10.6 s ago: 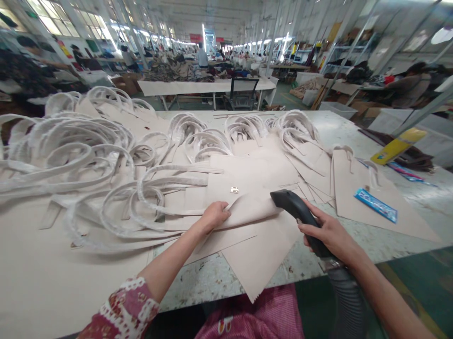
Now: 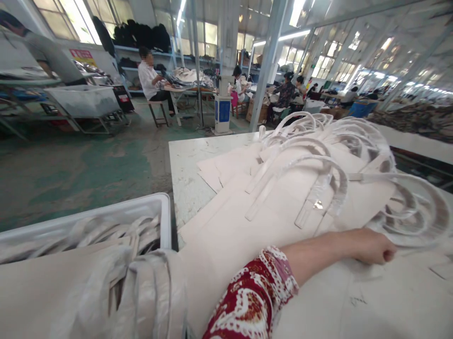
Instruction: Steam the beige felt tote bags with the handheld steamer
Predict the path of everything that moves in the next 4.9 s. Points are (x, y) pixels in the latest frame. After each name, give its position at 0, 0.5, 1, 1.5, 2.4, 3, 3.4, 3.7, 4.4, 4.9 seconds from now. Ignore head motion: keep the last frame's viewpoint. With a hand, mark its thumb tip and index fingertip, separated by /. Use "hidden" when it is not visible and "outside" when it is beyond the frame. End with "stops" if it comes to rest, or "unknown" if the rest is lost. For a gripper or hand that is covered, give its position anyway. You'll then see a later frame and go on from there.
left hand: (380, 261)/(386, 264) (345, 303)/(349, 282) (257, 248)/(253, 215) (258, 247)/(261, 217) (264, 244)/(264, 216) (311, 288)/(316, 256) unknown

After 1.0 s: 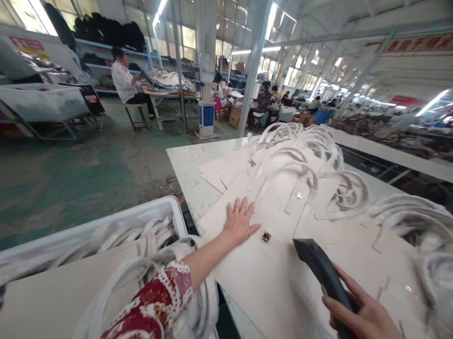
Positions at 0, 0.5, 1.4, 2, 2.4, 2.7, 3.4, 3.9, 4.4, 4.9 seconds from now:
black handheld steamer with hose: hidden (325, 256) outside outside hidden outside outside hidden outside outside
left hand: (260, 225)/(255, 204) (261, 225)/(260, 204) (264, 223)/(262, 204) (297, 241)/(298, 222) outside unknown

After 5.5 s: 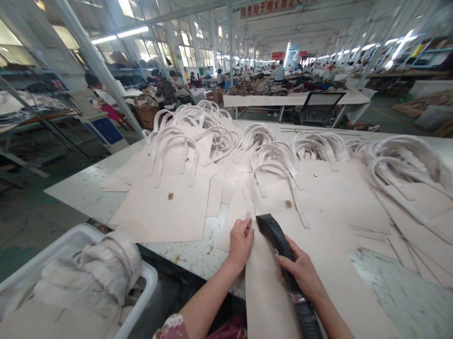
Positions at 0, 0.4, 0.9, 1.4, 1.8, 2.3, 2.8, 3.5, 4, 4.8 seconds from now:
black handheld steamer with hose: (277, 240) (286, 245) (282, 229) (283, 228) (271, 239) (317, 248) (313, 238) (330, 232) (339, 226) outside
beige felt tote bag with clasp: (301, 259) (302, 264) (297, 261) (296, 260) (301, 260) (266, 268) (269, 262) (269, 262) (269, 262) (268, 251)
left hand: (252, 232)/(253, 222) (251, 240)/(256, 228) (251, 242)/(255, 232) (247, 239)/(253, 226) (247, 232)/(252, 217) (242, 223)/(242, 204) (286, 256)/(291, 237) (286, 255)/(291, 237) (289, 254)/(291, 235) (287, 240)/(289, 222)
right hand: (279, 256)/(282, 234) (291, 263)/(288, 236) (279, 239)/(278, 216) (280, 236)/(282, 214) (274, 250)/(270, 222) (317, 259)/(317, 232) (313, 241)/(305, 220) (332, 239)/(328, 220) (335, 229)/(334, 212) outside

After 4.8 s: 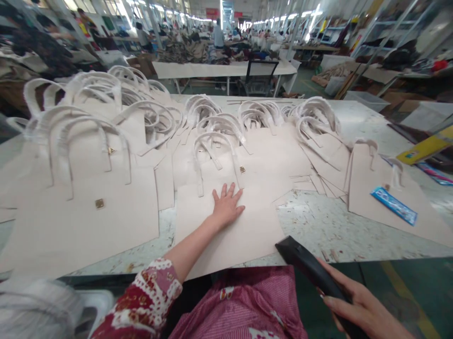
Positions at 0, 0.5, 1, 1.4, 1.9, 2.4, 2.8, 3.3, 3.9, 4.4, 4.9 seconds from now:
black handheld steamer with hose: (314, 272) (248, 278) (180, 296) (252, 237) (255, 235) (262, 233) (269, 231) (231, 201) (213, 268) (208, 266) (202, 263)
beige felt tote bag with clasp: (228, 224) (229, 231) (230, 226) (228, 228) (225, 256) (237, 262) (236, 267) (230, 263) (233, 270) stops
left hand: (243, 208)/(243, 192) (222, 229)/(227, 203) (214, 217)/(218, 199) (201, 178)/(197, 176) (210, 215)/(205, 191) (233, 264)/(229, 236) (242, 273)/(232, 242) (244, 274)/(232, 241) (239, 288)/(242, 275) (239, 284)/(243, 272) (239, 287)/(244, 277)
right hand: (324, 295)/(316, 260) (264, 306)/(245, 266) (199, 329)/(179, 282) (257, 258)/(258, 229) (257, 250)/(260, 225) unknown

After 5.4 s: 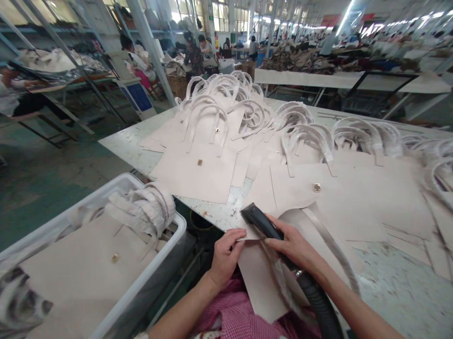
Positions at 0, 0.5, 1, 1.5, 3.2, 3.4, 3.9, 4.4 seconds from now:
black handheld steamer with hose: (265, 227) (273, 253) (308, 220) (315, 237) hidden (366, 233) (368, 215) (309, 194)
beige felt tote bag with clasp: (283, 262) (282, 257) (287, 258) (291, 261) (296, 249) (296, 249) (296, 249) hidden
beige felt tote bag with clasp: (322, 202) (322, 202) (322, 202) (322, 202) (322, 204) (318, 205) (314, 215) (311, 229)
left hand: (241, 241)/(246, 236) (244, 227)/(247, 217) (253, 242)/(260, 243) (256, 238)/(258, 221) (294, 212)/(297, 208) (306, 210)/(308, 198) (304, 228)/(314, 219) (299, 248)/(313, 239)
right hand: (271, 241)/(261, 215) (290, 287)/(273, 240) (312, 238)/(311, 211) (324, 259)/(312, 221) unknown

